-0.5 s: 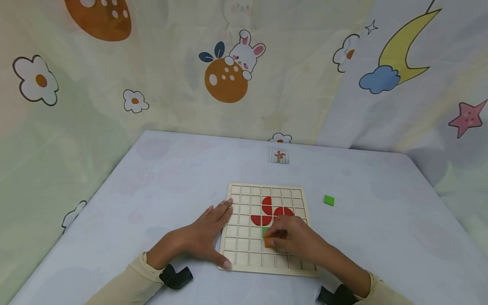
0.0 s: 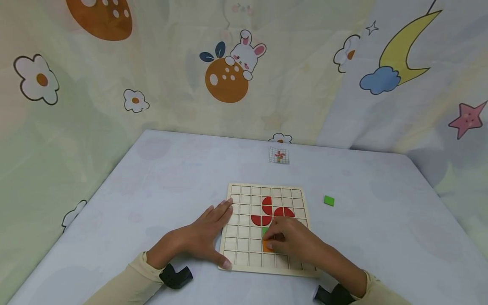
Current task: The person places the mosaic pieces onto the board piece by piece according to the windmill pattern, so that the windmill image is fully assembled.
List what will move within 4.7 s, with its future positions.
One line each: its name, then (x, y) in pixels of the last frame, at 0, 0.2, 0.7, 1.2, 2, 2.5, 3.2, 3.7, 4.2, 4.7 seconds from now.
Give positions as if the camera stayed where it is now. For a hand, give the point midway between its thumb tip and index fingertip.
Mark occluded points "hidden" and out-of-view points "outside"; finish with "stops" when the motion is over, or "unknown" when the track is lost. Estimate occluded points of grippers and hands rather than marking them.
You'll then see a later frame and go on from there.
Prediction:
green square tile: (329, 201) (329, 201) (329, 201) (329, 201) (328, 200) (328, 199) (324, 199) (312, 204) (293, 217) (278, 237)
right hand: (267, 245) (267, 245) (267, 241) (289, 218) (326, 196) (331, 201) (329, 198) (316, 203) (296, 215) (279, 235)

